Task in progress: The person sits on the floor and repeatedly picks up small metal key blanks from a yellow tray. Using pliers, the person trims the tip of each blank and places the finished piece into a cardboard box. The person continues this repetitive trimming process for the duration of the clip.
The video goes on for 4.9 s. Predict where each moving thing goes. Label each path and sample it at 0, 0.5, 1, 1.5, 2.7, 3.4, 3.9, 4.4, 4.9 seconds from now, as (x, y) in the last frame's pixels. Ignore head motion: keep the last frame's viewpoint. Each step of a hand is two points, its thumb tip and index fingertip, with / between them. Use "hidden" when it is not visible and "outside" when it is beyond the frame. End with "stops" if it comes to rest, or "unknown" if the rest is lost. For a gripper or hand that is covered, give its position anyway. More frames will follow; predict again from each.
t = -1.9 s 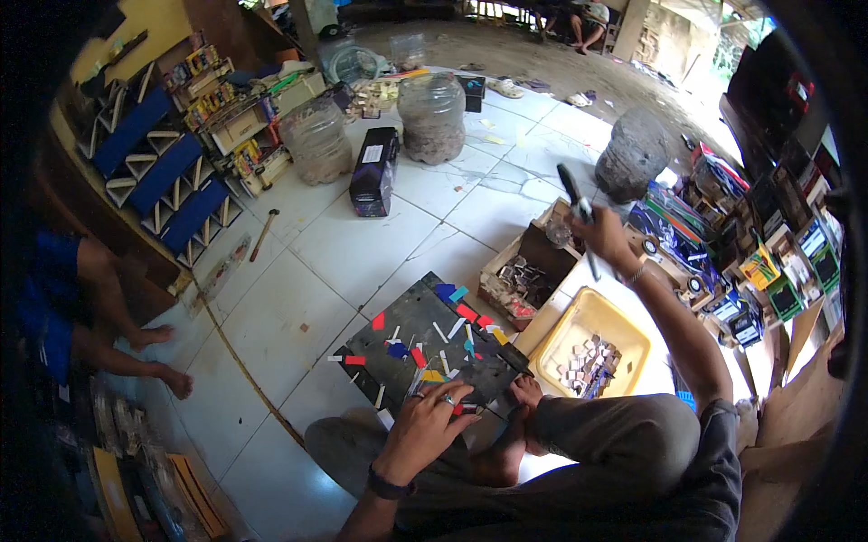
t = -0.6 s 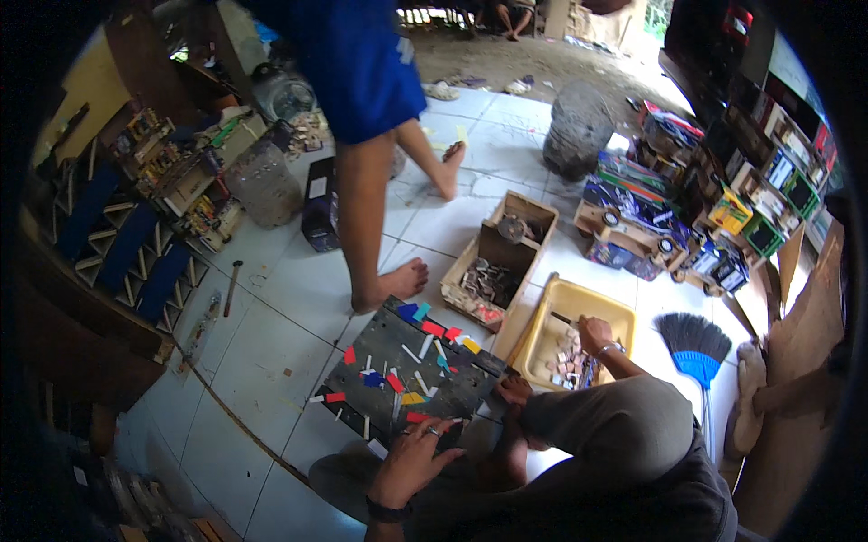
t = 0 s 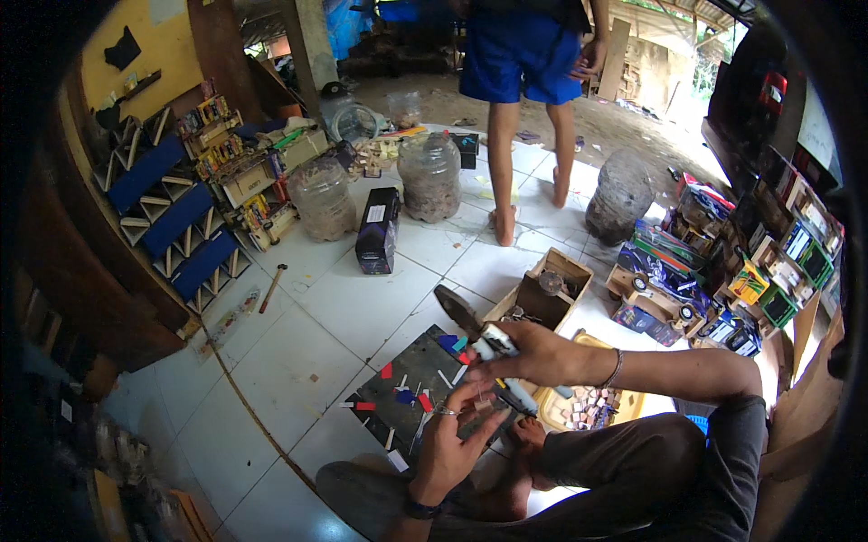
pliers with white-taped handles: (490, 344) (495, 340) (488, 359) (488, 368) (505, 358) (510, 355) (511, 356) (511, 367) (517, 385)
small tan block with metal pin: (484, 397) (482, 404) (465, 400) (459, 396) (437, 399) (439, 398) (440, 397) (439, 399) (445, 410)
left hand: (501, 418)/(483, 381) (477, 417)/(476, 399) (463, 414)/(458, 397) (457, 412)/(454, 399) (439, 417)/(424, 379) (440, 418)/(427, 380) (447, 418)/(427, 379) (439, 419)/(425, 384) (435, 428)/(436, 395)
right hand: (475, 369)/(468, 357) (472, 379)/(468, 356) (471, 397)/(467, 367) (474, 396)/(466, 364) (506, 359)/(474, 326) (513, 369)/(472, 331) (511, 369)/(476, 334) (516, 382)/(482, 347) (502, 417)/(490, 384)

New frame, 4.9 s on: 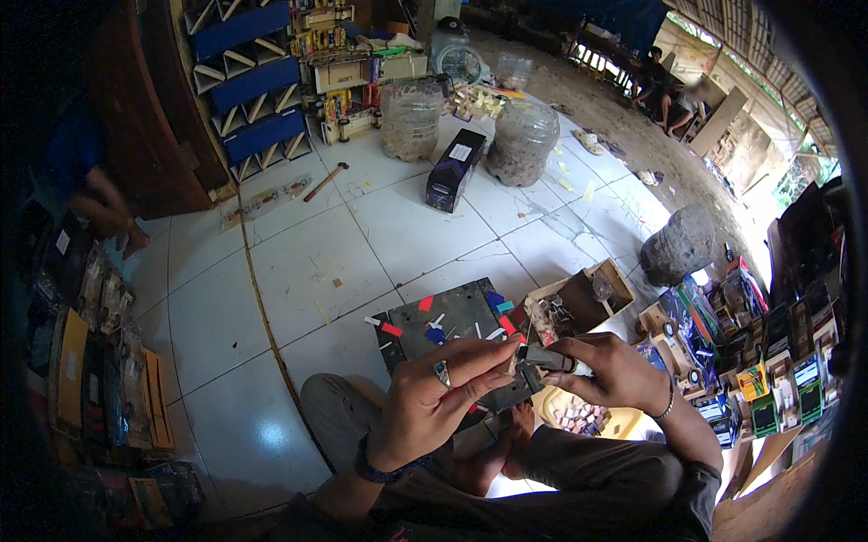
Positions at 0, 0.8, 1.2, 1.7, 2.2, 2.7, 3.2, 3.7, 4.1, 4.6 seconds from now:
pliers with white-taped handles: (572, 366) (563, 366) (555, 363) (558, 349) (560, 341) (561, 338) (560, 347) (560, 352) (556, 361) (555, 364)
small tan block with metal pin: (513, 363) (500, 361) (478, 357) (475, 359) (471, 358) (473, 358) (490, 355) (499, 357) stops
left hand: (494, 378)/(512, 345) (486, 376)/(504, 340) (487, 373)/(490, 340) (482, 373)/(481, 336) (480, 372)/(478, 334) (484, 372)/(479, 336) (489, 368)/(490, 346) (496, 369)/(496, 349) (487, 363)/(490, 350) (487, 363)/(488, 348)
right hand: (548, 390)/(546, 355) (549, 388)/(546, 359) (544, 382)/(540, 347) (561, 360)/(548, 322) (561, 353)/(552, 317) (562, 353)/(552, 318) (569, 346)/(553, 313) (553, 369)/(545, 328) (538, 385)/(537, 352) (539, 392)/(536, 369)

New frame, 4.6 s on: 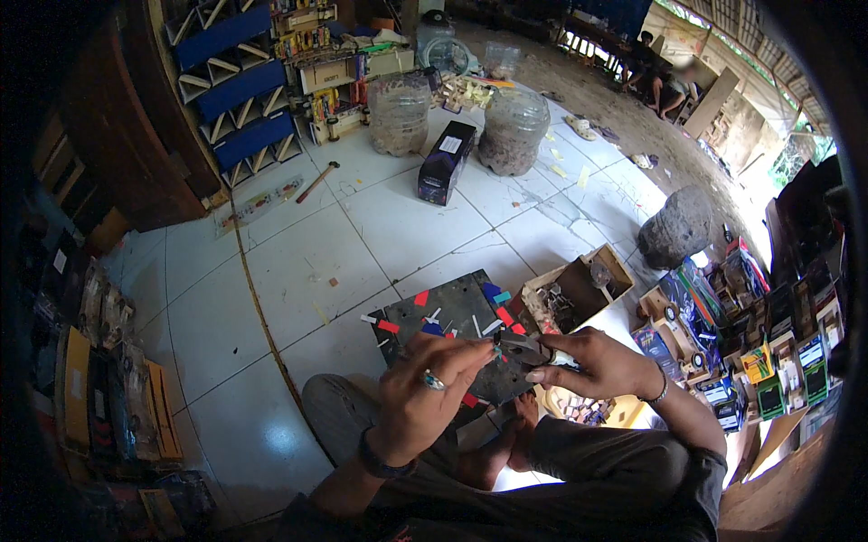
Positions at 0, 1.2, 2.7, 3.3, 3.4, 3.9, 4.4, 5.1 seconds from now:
pliers with white-taped handles: (553, 355) (548, 302) (586, 395) (612, 354) (606, 341) (530, 324) (533, 334) (543, 342)
left hand: (481, 357)/(482, 342) (503, 390)/(490, 330) (462, 434)/(455, 393) (478, 418)/(476, 379) (494, 417)/(498, 374) (473, 362)/(472, 332) (465, 365)/(461, 328) (474, 375)/(477, 337)
right hand: (537, 384)/(534, 360) (530, 322)/(532, 317) (579, 395)/(583, 393) (594, 372)/(599, 363) (590, 356)/(591, 346) (507, 337)/(506, 329) (529, 349)/(523, 316) (544, 342)/(527, 311)

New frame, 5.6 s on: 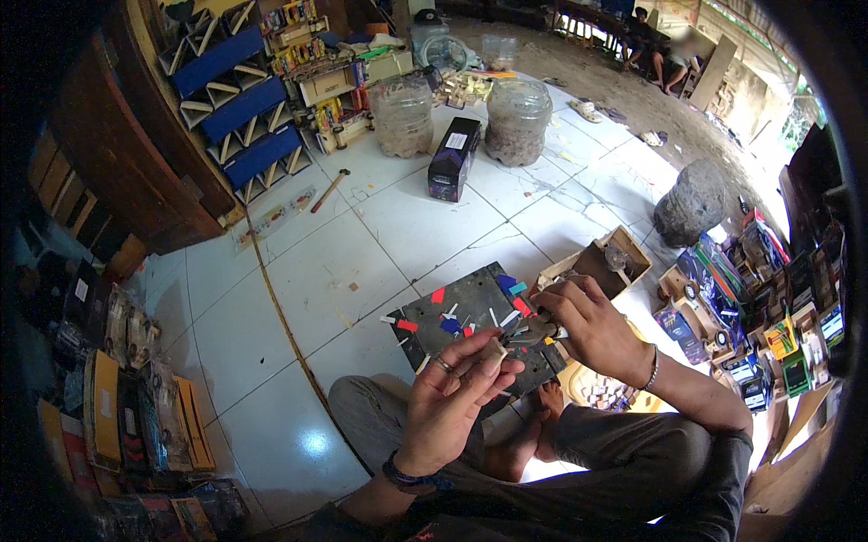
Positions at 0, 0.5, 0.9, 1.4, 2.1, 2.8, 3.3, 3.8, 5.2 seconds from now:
pliers with white-taped handles: (556, 329) (557, 329) (556, 330) (556, 332) (558, 358) (563, 360) (566, 346) (565, 347) (568, 340)
small tan block with metal pin: (494, 350) (495, 349) (494, 350) (492, 351) (492, 366) (496, 377) (499, 380) (500, 383) (495, 375)
left hand: (487, 363)/(488, 330) (486, 364)/(489, 332) (487, 363)/(489, 332) (474, 356)/(503, 342) (475, 363)/(495, 384) (486, 370)/(501, 379) (490, 382)/(507, 380) (491, 384)/(510, 383) (504, 383)/(509, 351)
right hand: (559, 330)/(537, 296) (559, 329)/(540, 298) (560, 328)/(542, 296) (557, 339)/(540, 301) (544, 378)/(538, 341) (551, 385)/(545, 349) (550, 370)/(539, 330) (548, 373)/(536, 333) (557, 358)/(546, 320)

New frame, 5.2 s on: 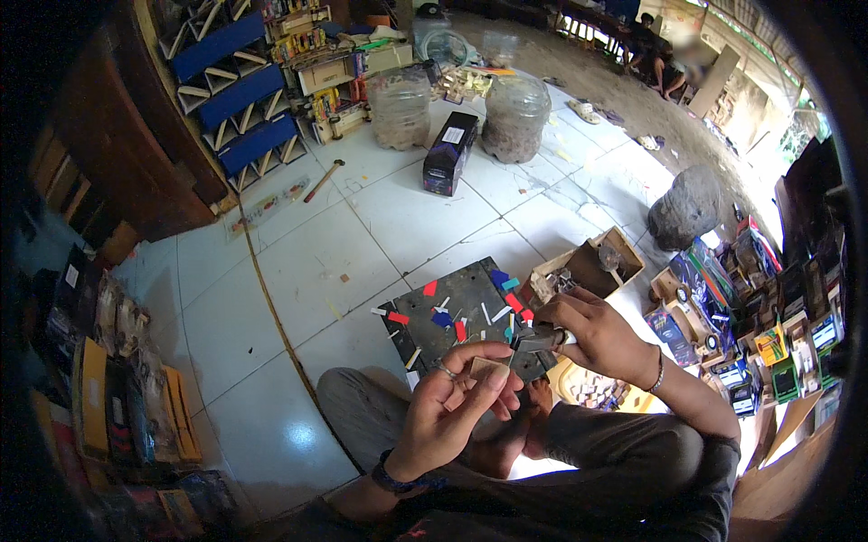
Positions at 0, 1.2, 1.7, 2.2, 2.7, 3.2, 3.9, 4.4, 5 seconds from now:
small tan block with metal pin: (488, 370) (478, 367) (487, 363) (494, 365) (492, 363) (488, 359) (473, 361) (476, 362) (482, 354)
left hand: (498, 378)/(503, 346) (494, 376)/(487, 347) (487, 367)/(492, 345) (487, 365)/(499, 348) (489, 362)/(501, 347) (485, 359)/(493, 345) (490, 363)/(485, 347) (491, 363)/(483, 347) (487, 355)/(486, 339)

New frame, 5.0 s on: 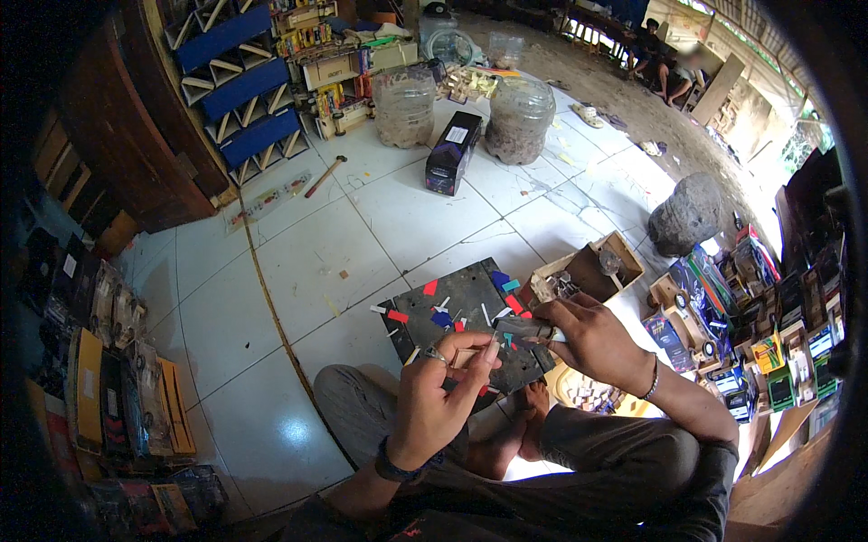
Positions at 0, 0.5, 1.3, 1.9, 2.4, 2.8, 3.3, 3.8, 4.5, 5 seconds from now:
pliers with white-taped handles: (551, 332) (553, 348) (563, 326) (560, 295) (653, 280) (622, 394) (598, 386) (624, 360) (560, 320) (559, 324)
small tan block with metal pin: hidden hidden hidden hidden hidden hidden hidden hidden (459, 331) (478, 350)
left hand: (489, 356)/(487, 339) (482, 349)/(482, 338) (486, 359)/(475, 343) (502, 386)/(494, 339) (486, 406)/(478, 363) (474, 417)/(469, 376) (485, 427)/(481, 386) (499, 414)/(499, 368) (466, 347)/(460, 308) (489, 369)/(481, 322)
right hand: (543, 344)/(542, 311) (534, 372)/(538, 356) (534, 355)/(527, 327) (550, 314)/(556, 299) (637, 279)/(651, 282) (611, 391)/(618, 395) (591, 376)/(597, 379) (610, 361)/(610, 360) (538, 344)/(529, 312) (553, 338)/(543, 287)

